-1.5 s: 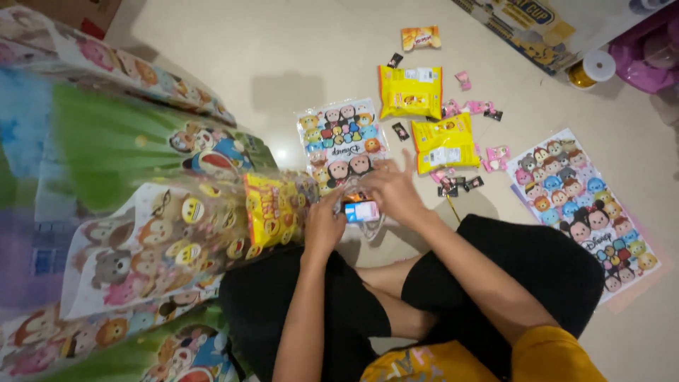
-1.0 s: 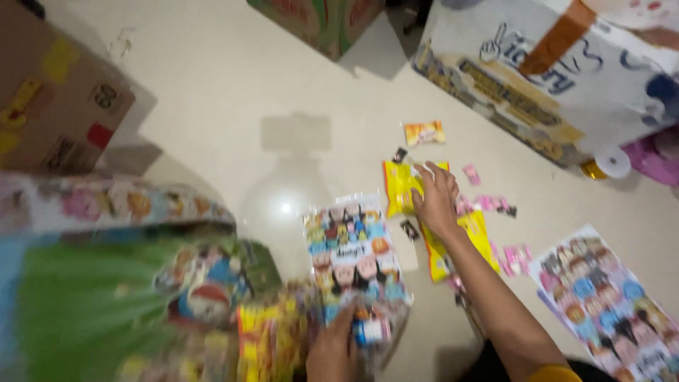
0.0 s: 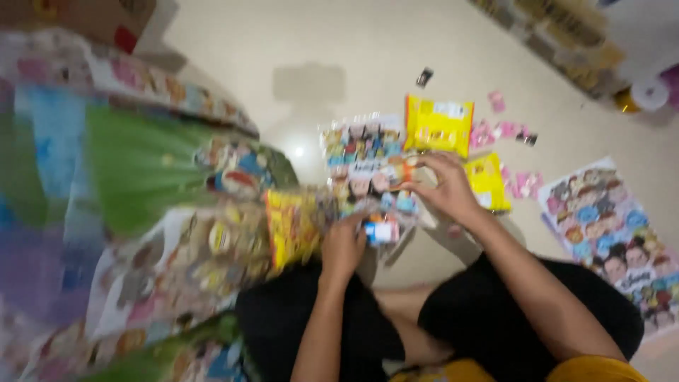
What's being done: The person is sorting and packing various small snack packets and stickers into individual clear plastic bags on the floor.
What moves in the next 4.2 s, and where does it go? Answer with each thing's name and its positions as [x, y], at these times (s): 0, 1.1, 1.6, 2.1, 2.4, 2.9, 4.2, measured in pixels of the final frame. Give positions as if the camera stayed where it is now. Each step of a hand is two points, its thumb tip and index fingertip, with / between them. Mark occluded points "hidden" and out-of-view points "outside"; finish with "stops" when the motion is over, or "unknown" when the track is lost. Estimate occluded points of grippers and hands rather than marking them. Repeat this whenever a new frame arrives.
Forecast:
yellow snack packet: [487, 184] [487, 184] [487, 184] [487, 184] [487, 184] [469, 175] [393, 204]
small orange snack packet: [405, 169] [385, 217] [385, 217] [385, 217] [385, 217] [385, 217] hidden
pink wrapped candy: [456, 230] [456, 230] [440, 240] [424, 249] [374, 259] hidden hidden
right hand: [403, 185]/[412, 162] [457, 212]/[464, 204] [456, 221]/[458, 210] [415, 222]/[420, 209] [378, 225]/[375, 212] [464, 199]/[465, 172] [402, 221]/[401, 198]

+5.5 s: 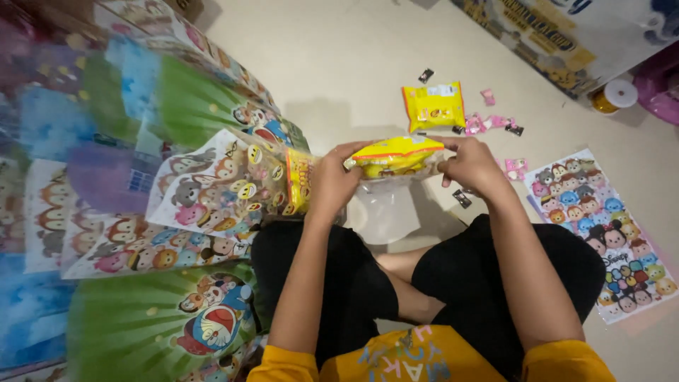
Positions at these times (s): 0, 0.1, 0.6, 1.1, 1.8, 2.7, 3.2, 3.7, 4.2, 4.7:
Disney Tsum Tsum plastic bag: [395, 172] [398, 165] [392, 143] [400, 143] [350, 98] [232, 73] stops
Disney Tsum Tsum plastic bag: [602, 233] [602, 233] [602, 233] [602, 233] [602, 233] [595, 239] [612, 232] [421, 268] [376, 198] [400, 161]
left hand: [356, 172]/[370, 144] [356, 167]/[371, 137] [351, 151]/[370, 115] [382, 162]/[380, 128] [300, 57]/[307, 64] [354, 220]/[346, 194] [421, 307]/[429, 287] [370, 238]/[375, 209] [318, 220]/[319, 219] [343, 185]/[341, 183]
right hand: [443, 169]/[429, 143] [447, 163]/[432, 134] [470, 132]/[441, 104] [469, 128]/[443, 94] [578, 167]/[580, 144] [546, 243]/[551, 238] [611, 235]/[604, 235] [481, 290]/[470, 294] [451, 291]/[459, 226] [431, 191]/[440, 184]

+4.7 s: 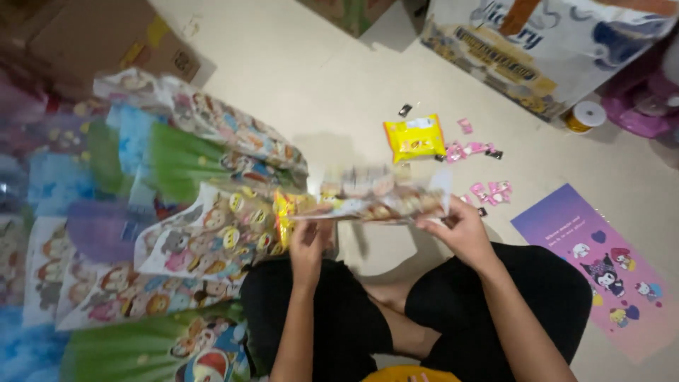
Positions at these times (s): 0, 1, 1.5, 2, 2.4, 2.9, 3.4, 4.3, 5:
Disney Tsum Tsum plastic bag: [380, 199] [357, 193] [361, 192] [364, 191] [369, 188] [377, 190] [360, 182] [343, 161] [328, 183]
yellow snack packet: [415, 138] [415, 138] [415, 138] [415, 138] [415, 138] [415, 138] [415, 138] [425, 114] [394, 214]
left hand: [330, 223]/[328, 222] [363, 240]/[343, 216] [359, 228]/[353, 229] [366, 239]/[368, 236] [350, 242]/[353, 237] [352, 245]/[359, 214] [351, 235]/[358, 211] [348, 222]/[354, 199] [345, 227]/[354, 207]
right hand: [412, 225]/[421, 218] [396, 236]/[400, 224] [392, 243]/[396, 231] [395, 249]/[402, 241] [400, 240]/[404, 235] [417, 231]/[407, 219] [417, 192]/[413, 174] [425, 130]/[437, 120] [405, 224]/[401, 203]

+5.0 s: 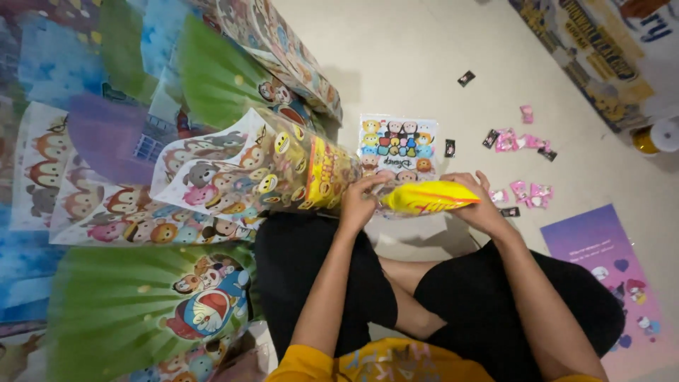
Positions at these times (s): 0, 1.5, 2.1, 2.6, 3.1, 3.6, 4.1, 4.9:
Disney Tsum Tsum plastic bag: [398, 157] [423, 175] [423, 172] [406, 174] [417, 171] [421, 176] [425, 177] [404, 163]
yellow snack packet: [430, 197] [423, 188] [427, 191] [418, 193] [426, 192] [431, 195] [434, 198] [396, 190]
black wrapped candies: [509, 212] [485, 208] [479, 188] [430, 175] hidden hidden hidden hidden
pink wrapped candy: [498, 196] [498, 196] [498, 196] [498, 196] [498, 196] [477, 191] hidden hidden
black wrapped candy: [494, 219] [494, 219] [494, 219] [494, 219] [494, 219] [494, 219] [488, 168] hidden
left hand: [374, 198]/[392, 180] [386, 187]/[404, 155] [385, 183]/[393, 171] [376, 177]/[382, 167] [377, 175]/[382, 168] [378, 178]/[384, 170] [385, 183]/[390, 176] [377, 178]/[381, 170]
right hand: [439, 210]/[441, 187] [470, 223]/[486, 191] [482, 188]/[480, 183] [438, 183]/[416, 163] [503, 195]/[538, 188] [468, 192]/[471, 189] [478, 184]/[477, 178] [402, 184]/[390, 174]

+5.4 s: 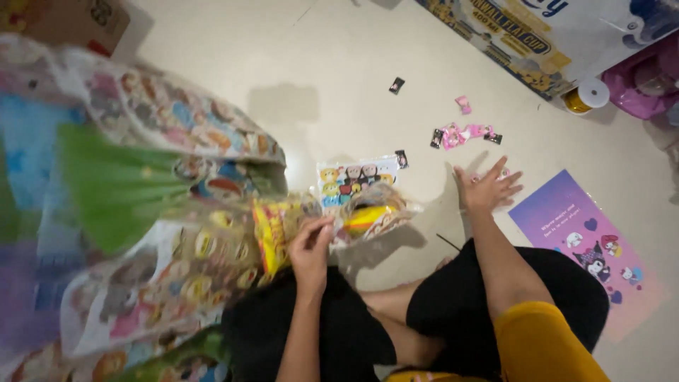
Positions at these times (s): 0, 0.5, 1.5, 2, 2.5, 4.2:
Disney Tsum Tsum plastic bag: [364, 199] [370, 192] [370, 196] [352, 216] [366, 206] [362, 193]
yellow snack packet: [369, 219] [380, 207] [381, 210] [373, 226] [371, 226] [376, 204]
handful of pink and black candies: [465, 135] [464, 126] [442, 140] [366, 211] [396, 220] hidden
pink wrapped candy: [463, 104] [463, 104] [463, 104] [463, 104] [463, 104] [395, 110]
left hand: [330, 227]/[331, 219] [338, 230]/[341, 227] [345, 221]/[346, 217] [338, 210]/[335, 204] [335, 219]/[330, 212] [349, 238]/[351, 237]
right hand: [454, 166]/[503, 156] [434, 138]/[464, 111] [439, 126]/[435, 142] [356, 199]/[358, 198] [417, 150]/[426, 130] [388, 111]/[394, 108]

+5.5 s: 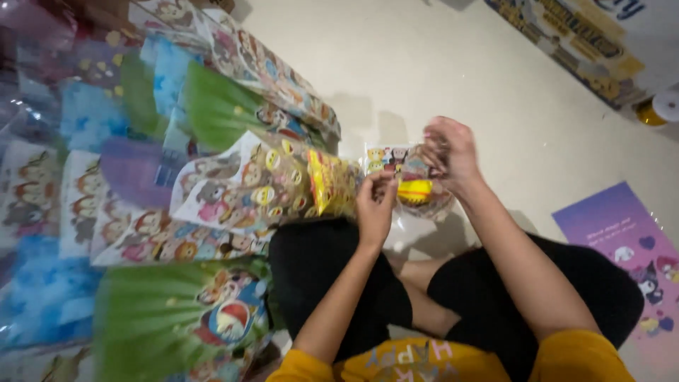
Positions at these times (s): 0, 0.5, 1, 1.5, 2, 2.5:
Disney Tsum Tsum plastic bag: [408, 183] [406, 181] [412, 182] [437, 150] [444, 141] [453, 147]
left hand: [394, 180]/[391, 174] [382, 176]/[378, 169] [394, 207]/[388, 193] [405, 111]/[381, 123] [446, 172]/[417, 120] [463, 177]/[444, 99]
right hand: [429, 124]/[437, 138] [410, 170]/[404, 166] [457, 182]/[454, 181] [519, 105]/[522, 106] [522, 100]/[513, 95] [498, 107]/[499, 106]

